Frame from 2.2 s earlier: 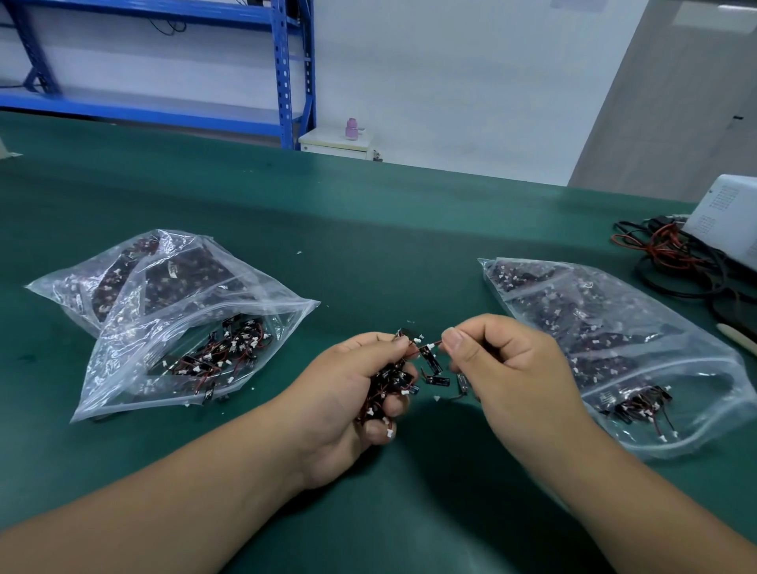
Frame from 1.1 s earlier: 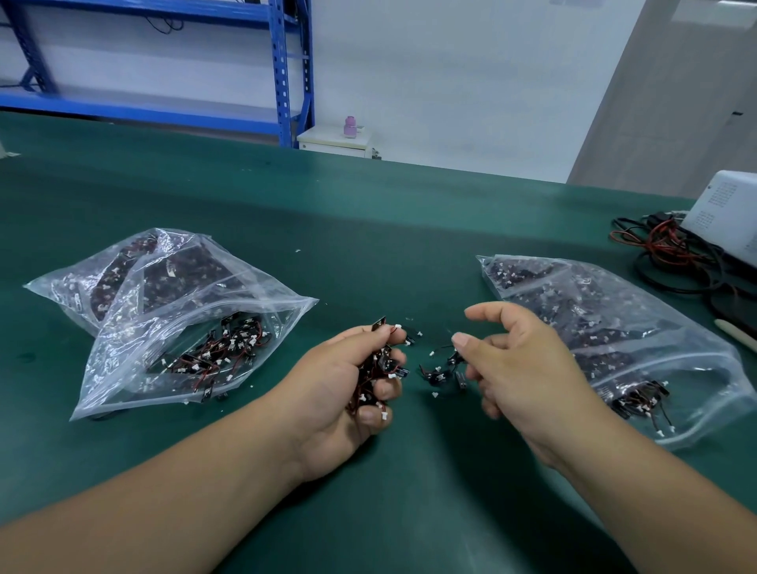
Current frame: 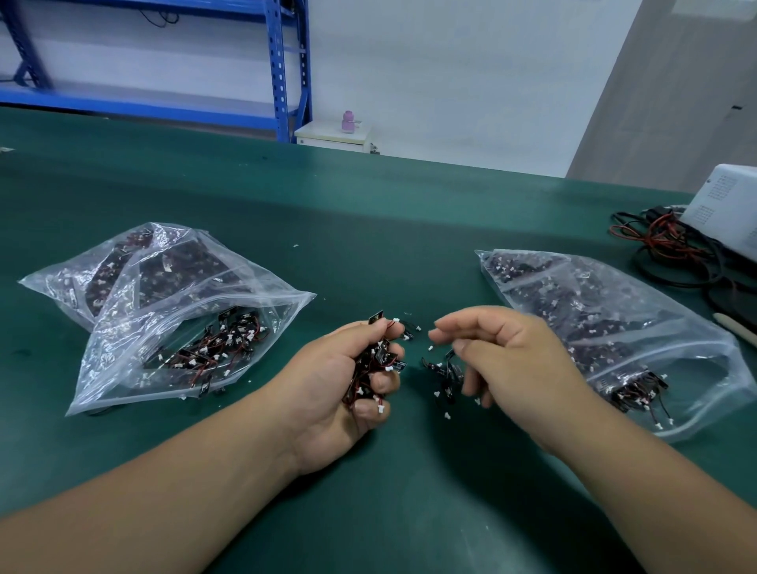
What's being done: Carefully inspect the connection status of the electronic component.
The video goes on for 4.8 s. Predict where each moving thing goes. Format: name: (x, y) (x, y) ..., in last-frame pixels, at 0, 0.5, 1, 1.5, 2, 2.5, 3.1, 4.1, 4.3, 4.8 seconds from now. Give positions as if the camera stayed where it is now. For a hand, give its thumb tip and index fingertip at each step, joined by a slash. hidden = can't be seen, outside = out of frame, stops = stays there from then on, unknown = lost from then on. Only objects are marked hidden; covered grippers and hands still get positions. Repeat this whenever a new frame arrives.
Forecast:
bunch of small black components with red wires: (371, 367) (374, 367) (375, 368) (386, 379) (394, 386) (390, 387) (400, 402) (414, 417) (406, 409) (410, 415)
left hand: (393, 326)/(403, 331) (395, 328)/(405, 335) (395, 328)/(407, 335) (409, 340)/(418, 346) (417, 352)/(434, 360) (407, 350)/(428, 353) (422, 380)/(441, 370) (444, 376)/(451, 394) (437, 367)/(450, 383) (427, 390)/(449, 396)
right hand: (458, 344)/(439, 328) (436, 381)/(448, 368) (452, 395)/(449, 362) (509, 320)/(508, 313) (422, 351)/(418, 355) (457, 318)/(450, 329) (420, 353)/(421, 359) (422, 346)/(422, 358) (465, 299)/(462, 310) (411, 360)/(405, 349)

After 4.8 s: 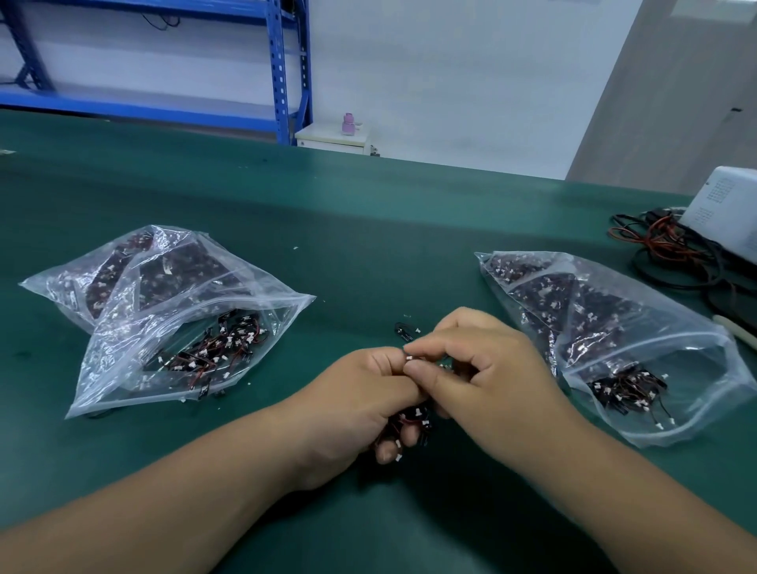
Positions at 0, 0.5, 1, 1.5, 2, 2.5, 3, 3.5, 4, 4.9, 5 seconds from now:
bunch of small black components with red wires: (408, 418) (360, 365) (354, 358) (357, 364) (357, 364) (358, 364) (362, 366) (371, 368) (366, 364) (400, 346) (403, 343)
small cluster of black wired components: (447, 382) (447, 382) (494, 379) (550, 376) (618, 373) (604, 472) (642, 373) hidden hidden hidden hidden
left hand: (426, 392)/(447, 398) (381, 337)/(392, 327) (370, 325)/(373, 325) (376, 330)/(378, 329) (380, 332)/(380, 331) (382, 335)/(383, 332) (370, 356)/(388, 330) (369, 370)/(387, 329) (343, 300)/(403, 326) (400, 333)/(427, 335) (396, 328)/(420, 330)
right hand: (410, 363)/(404, 351) (457, 316)/(443, 313) (374, 361)/(381, 315) (409, 347)/(441, 366) (559, 310)/(587, 342) (542, 398)/(542, 416) (610, 332)/(616, 353) (614, 397)/(607, 410) (343, 379)/(348, 315) (412, 328)/(409, 342) (420, 321)/(414, 341)

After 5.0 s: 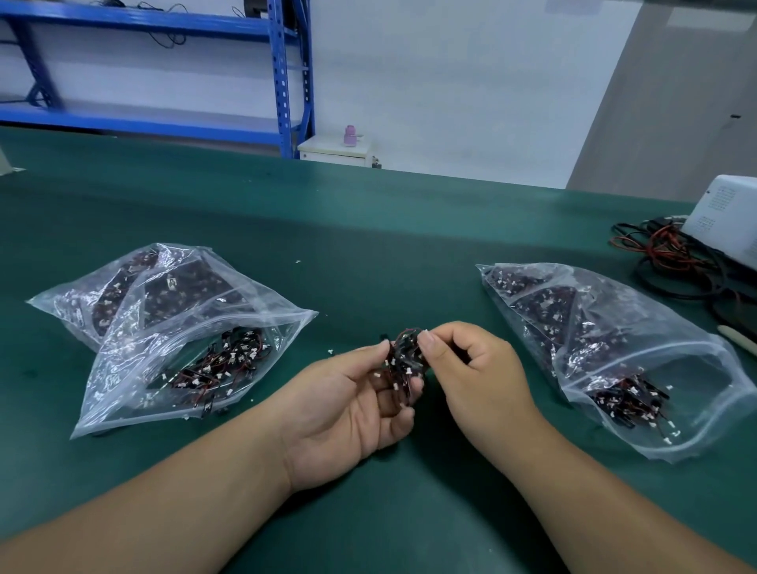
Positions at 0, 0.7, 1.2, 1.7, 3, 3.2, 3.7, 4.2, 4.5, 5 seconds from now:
bunch of small black components with red wires: (405, 359) (337, 363) (329, 334) hidden (382, 396) (385, 380) (372, 394) (377, 389) (377, 384) (368, 379)
small cluster of black wired components: hidden (410, 388) (407, 392) (425, 364) (432, 377) stops
left hand: (398, 344)/(422, 345) (352, 300)/(352, 329) (335, 283)/(341, 308) (377, 375)/(364, 373) (384, 376)/(410, 376) (394, 383)/(413, 381) (384, 368)/(386, 368) (406, 369)/(386, 372) (408, 361)/(396, 368) (398, 359)/(391, 358)
right hand: (422, 336)/(416, 356) (423, 360)/(414, 345) (409, 381)/(416, 387) (439, 347)/(440, 360) (399, 367)/(392, 352) (398, 370)/(390, 362) (466, 318)/(467, 329) (443, 339)/(436, 343) (396, 360)/(401, 369) (423, 331)/(433, 354)

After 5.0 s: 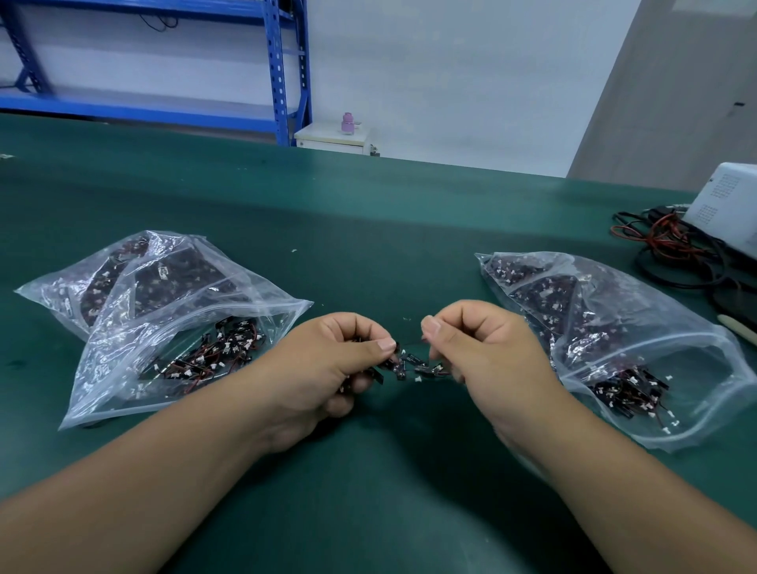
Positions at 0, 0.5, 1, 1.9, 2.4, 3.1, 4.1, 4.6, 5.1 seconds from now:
bunch of small black components with red wires: (364, 369) (362, 371) (357, 376) (360, 386) (349, 373) (354, 386) (348, 381) (346, 384) (361, 389)
left hand: (395, 349)/(388, 348) (387, 351)/(383, 349) (383, 356)/(387, 354) (391, 367)/(389, 363) (353, 354)/(384, 346) (403, 360)/(389, 360) (378, 371)/(397, 354) (351, 380)/(392, 358) (400, 367)/(398, 356)
right hand: (421, 320)/(431, 344) (443, 304)/(456, 334) (441, 320)/(444, 338) (399, 356)/(420, 373) (407, 384)/(417, 388) (387, 367)/(387, 347) (442, 369)/(432, 377) (452, 383)/(434, 394) (390, 380)/(383, 367)

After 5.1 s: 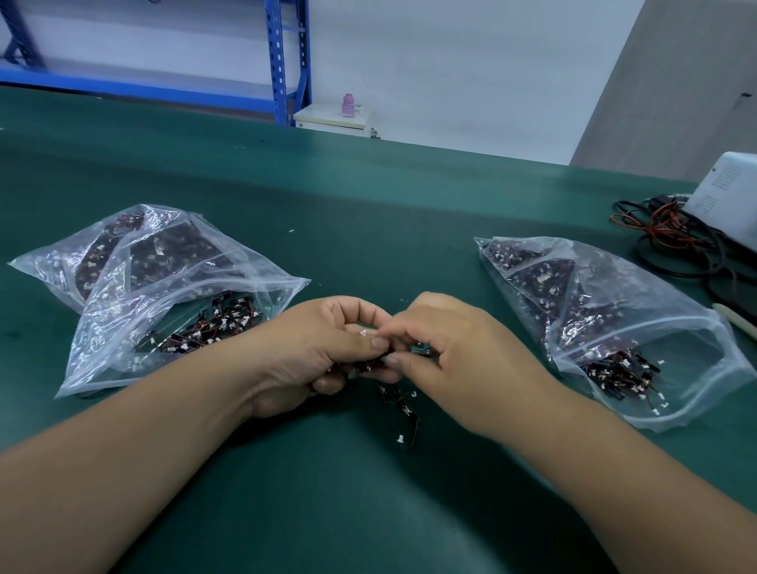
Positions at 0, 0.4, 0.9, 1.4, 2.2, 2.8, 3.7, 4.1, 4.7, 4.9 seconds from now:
bunch of small black components with red wires: (357, 366) (359, 363) (350, 358) (346, 352) (338, 342) (337, 344) (334, 343) (331, 330) (344, 339) (349, 342)
small cluster of black wired components: (409, 376) (409, 376) (409, 376) (409, 376) (409, 376) (415, 373) (408, 379) (382, 353) (464, 391) (480, 399)
left hand: (396, 344)/(395, 334) (386, 340)/(387, 332) (383, 332)/(386, 329) (375, 330)/(377, 319) (368, 319)/(370, 307) (370, 321)/(372, 309) (365, 317)/(370, 303) (357, 305)/(357, 292) (365, 314)/(368, 304) (363, 317)/(371, 308)
right hand: (386, 357)/(379, 344) (400, 346)/(399, 350) (372, 360)/(370, 361) (413, 295)/(416, 313) (448, 279)/(455, 288) (450, 357)/(434, 356) (403, 340)/(401, 292) (357, 354)/(377, 345) (454, 384)/(475, 395) (482, 381)/(495, 401)

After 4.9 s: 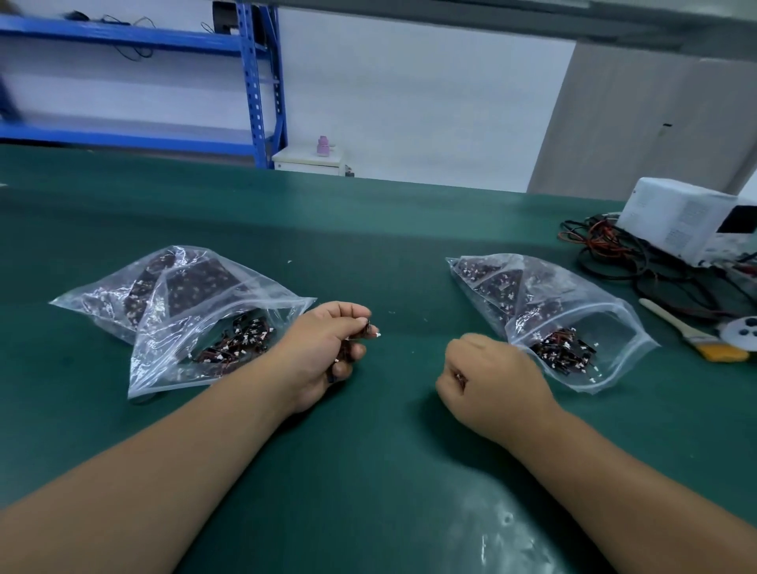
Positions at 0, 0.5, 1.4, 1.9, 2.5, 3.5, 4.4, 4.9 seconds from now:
bunch of small black components with red wires: (351, 346) (360, 343) (370, 343) hidden hidden (395, 355) (426, 340) (428, 341)
small cluster of black wired components: (458, 379) (581, 329) hidden hidden hidden hidden hidden hidden
left hand: (361, 324)/(367, 316) (359, 331)/(368, 325) (372, 336)/(386, 338) (410, 372)/(426, 369) (409, 378)/(412, 374) (380, 335)/(378, 338) (357, 342)/(375, 306) (357, 353)/(367, 310)
right hand: (458, 364)/(469, 378) (575, 299)/(578, 328) (453, 348)/(471, 378) (392, 327)/(342, 363) (399, 316)/(350, 333) (375, 329)/(380, 343) (416, 344)/(408, 322) (403, 312)/(405, 318)

